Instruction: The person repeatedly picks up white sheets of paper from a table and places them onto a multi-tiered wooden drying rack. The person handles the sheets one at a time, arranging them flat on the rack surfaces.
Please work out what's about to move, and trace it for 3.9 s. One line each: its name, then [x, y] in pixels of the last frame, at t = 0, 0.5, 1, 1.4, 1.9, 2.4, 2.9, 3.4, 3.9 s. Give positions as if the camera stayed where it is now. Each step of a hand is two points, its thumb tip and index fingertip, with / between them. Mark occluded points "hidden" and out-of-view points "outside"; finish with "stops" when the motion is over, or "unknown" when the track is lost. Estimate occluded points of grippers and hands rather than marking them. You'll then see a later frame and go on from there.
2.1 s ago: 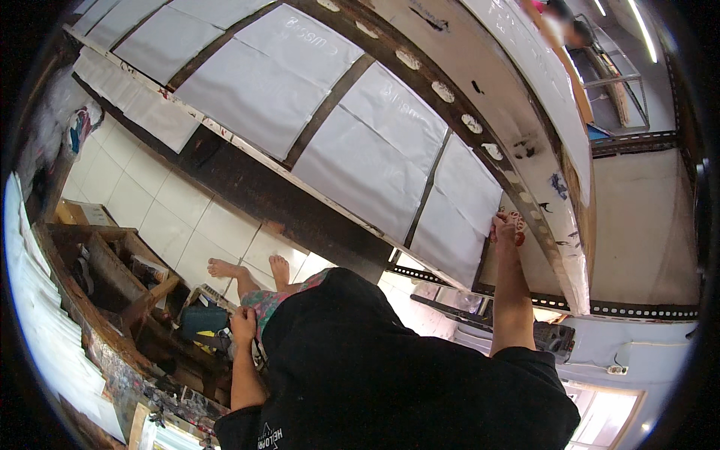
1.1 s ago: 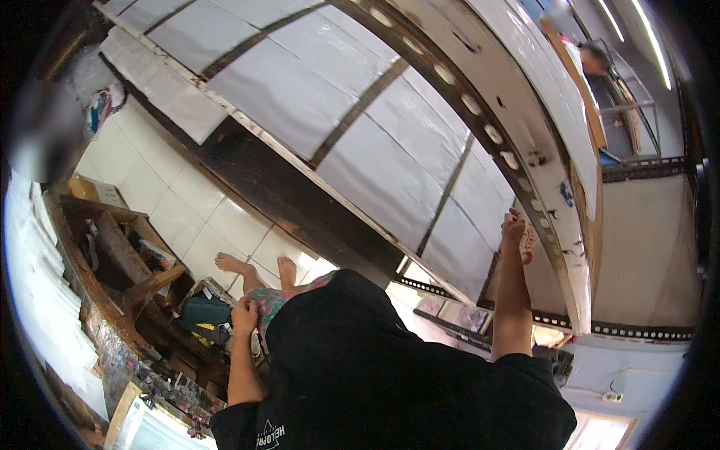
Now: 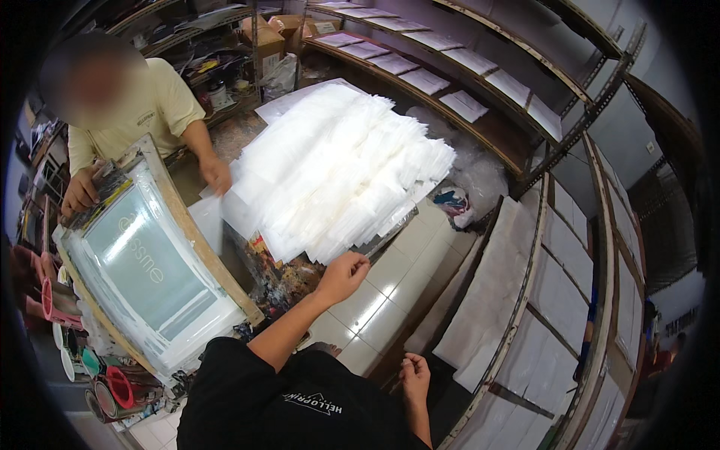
white printed sheet: [207, 222] [278, 184] [283, 154] [358, 160] [445, 386] outside outside outside outside
left hand: [367, 267]/[365, 264] [345, 177]/[339, 162] [318, 168]/[311, 163] [374, 194]/[374, 189] [413, 412]/[422, 412] [387, 434]/[391, 432] [312, 388]/[309, 383] [322, 381]/[318, 379] [317, 385]/[313, 382]
right hand: [406, 359]/[406, 356] [409, 345]/[409, 343] [403, 349]/[404, 347] [421, 332]/[424, 325] [439, 405]/[431, 400] outside outside outside outside

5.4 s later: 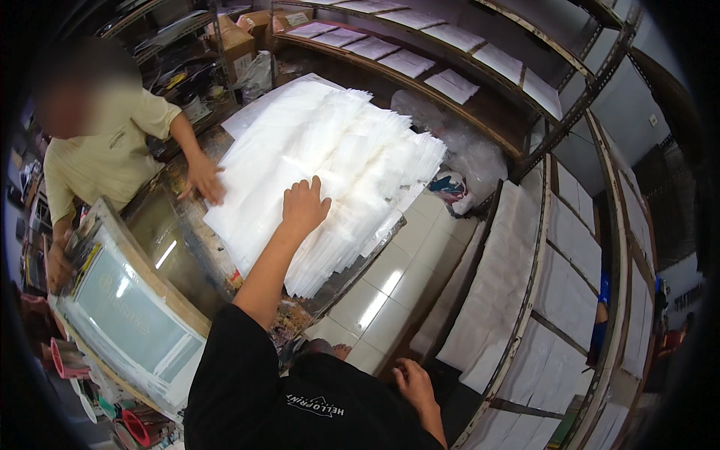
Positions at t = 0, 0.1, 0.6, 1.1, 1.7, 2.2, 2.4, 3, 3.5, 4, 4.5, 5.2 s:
white printed sheet: [259, 193] [256, 196] [349, 211] [442, 382] outside outside outside outside outside hidden hidden hidden
white printed sheet: hidden hidden hidden hidden hidden hidden hidden hidden hidden hidden [179, 259] [262, 170]
left hand: [328, 200]/[316, 182] [329, 197]/[314, 185] [378, 251]/[377, 247] [416, 422]/[427, 418] [321, 410]/[321, 406] [302, 404]/[298, 401] [307, 406]/[303, 404] [304, 405]/[301, 402] [323, 403]/[321, 398] [372, 362]/[372, 354] [360, 300]/[359, 291] [332, 165]/[319, 155]
right hand: [396, 371]/[400, 362] [396, 370]/[400, 362] [420, 344]/[427, 329] [444, 400]/[439, 395] outside outside outside outside outside [497, 412]/[500, 405] [407, 367]/[407, 362] [407, 365]/[407, 360]

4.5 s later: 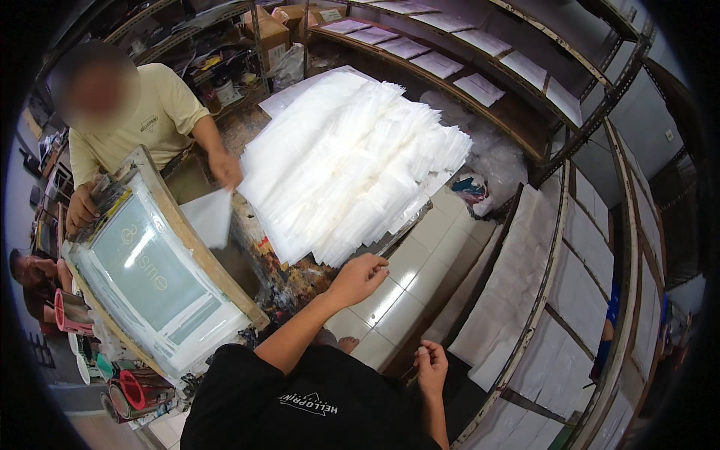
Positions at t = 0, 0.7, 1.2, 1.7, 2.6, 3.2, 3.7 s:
white printed sheet: [209, 217] [297, 147] [356, 129] [460, 350] outside outside outside
left hand: [385, 272]/[385, 264] [365, 147]/[353, 137] [373, 151]/[373, 146] [433, 371]/[439, 369] [342, 372]/[340, 367] [334, 364]/[330, 362] [331, 366]/[327, 365]
right hand: [423, 348]/[423, 343] [422, 348]/[422, 344] [429, 330]/[432, 324] [453, 365]/[449, 357] outside outside outside

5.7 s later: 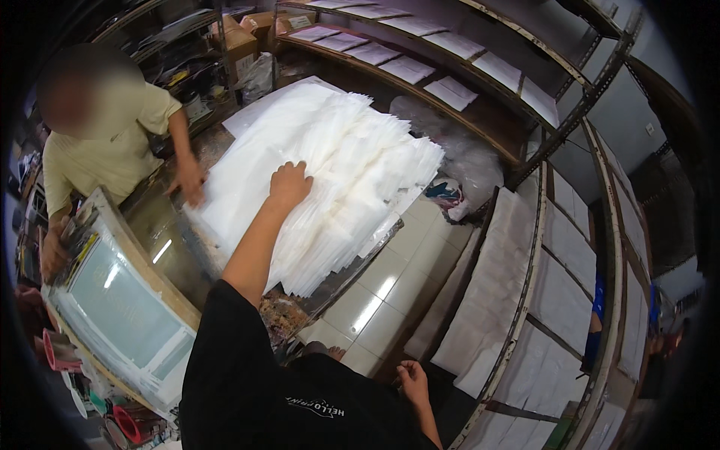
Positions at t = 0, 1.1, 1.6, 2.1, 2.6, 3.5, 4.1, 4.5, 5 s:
white printed sheet: [248, 189] [368, 192] [458, 404] outside outside outside outside stops
white printed sheet: hidden hidden hidden hidden hidden hidden hidden [176, 261] [253, 203]
left hand: [308, 178]/[301, 165] [357, 212]/[362, 203] [412, 406]/[427, 411] [393, 426]/[405, 424] [319, 379]/[318, 375] [319, 373]/[317, 369] [360, 372]/[360, 368] [379, 313]/[381, 305] [323, 201]/[315, 192]
right hand: [399, 368]/[401, 365] [406, 356]/[408, 351] [439, 405]/[440, 400] outside outside outside outside [419, 375]/[421, 372] [420, 340]/[420, 337]

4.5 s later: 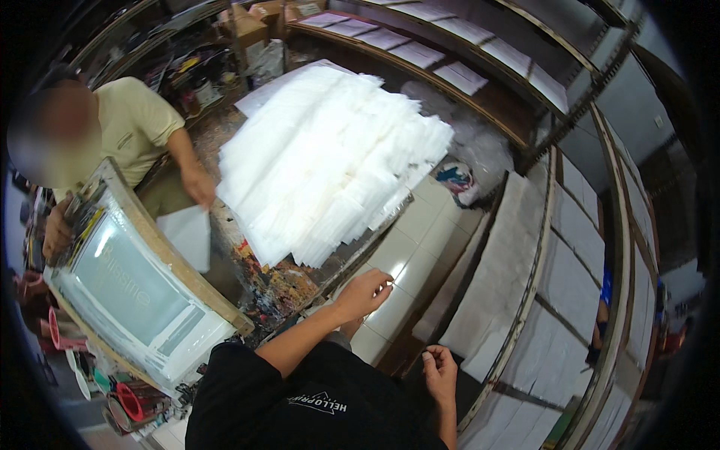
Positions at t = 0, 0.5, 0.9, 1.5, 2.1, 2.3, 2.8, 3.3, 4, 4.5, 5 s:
white printed sheet: [187, 235] [265, 179] [240, 203] [186, 254] [210, 150] [305, 131] [473, 288] [550, 398] outside outside [537, 430]
left hand: [388, 288]/[390, 281] [333, 176]/[325, 167] [313, 158]/[306, 157] [215, 215]/[208, 215] [214, 169]/[213, 159] [315, 167]/[320, 156] [454, 301]/[456, 295] [400, 300]/[399, 296] [332, 342]/[327, 343] [335, 335]/[330, 336] [370, 327]/[368, 323]
right hand: [428, 354]/[429, 351] [429, 318]/[429, 316] [430, 315]/[430, 313] [425, 312]/[425, 309] [411, 305]/[413, 302] [424, 280]/[429, 266] [473, 299]/[469, 299] [547, 442]/[548, 443] outside outside [550, 400]/[552, 398]

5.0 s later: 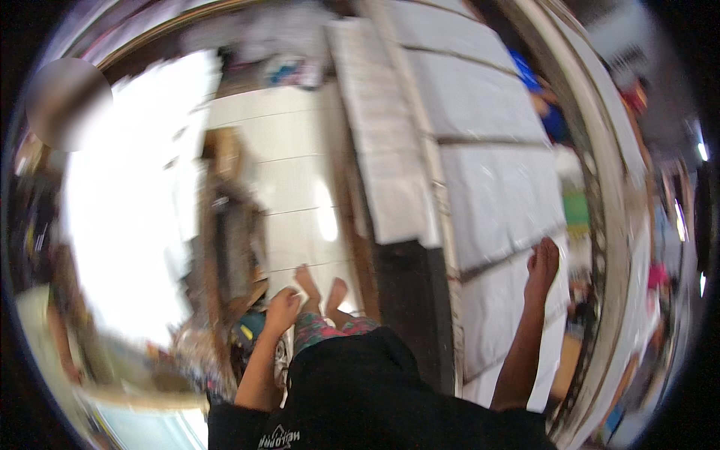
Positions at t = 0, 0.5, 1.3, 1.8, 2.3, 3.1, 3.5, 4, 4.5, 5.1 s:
white printed sheet: hidden hidden [101, 377] [98, 309] [96, 252] [458, 227] [523, 283] [523, 293] [524, 290] [529, 291]
left hand: [298, 297]/[295, 292] [211, 278]/[209, 269] [137, 278]/[129, 271] [129, 248]/[116, 250] [129, 257]/[121, 238] [284, 428]/[291, 396] unknown
right hand: [542, 247]/[542, 241] [311, 229]/[308, 224] [301, 233]/[299, 229] [302, 238]/[300, 234] [280, 256]/[278, 248] [488, 261]/[495, 250] [533, 327]/[537, 325] [525, 338]/[530, 337] [524, 335]/[529, 334] [528, 332]/[534, 331]

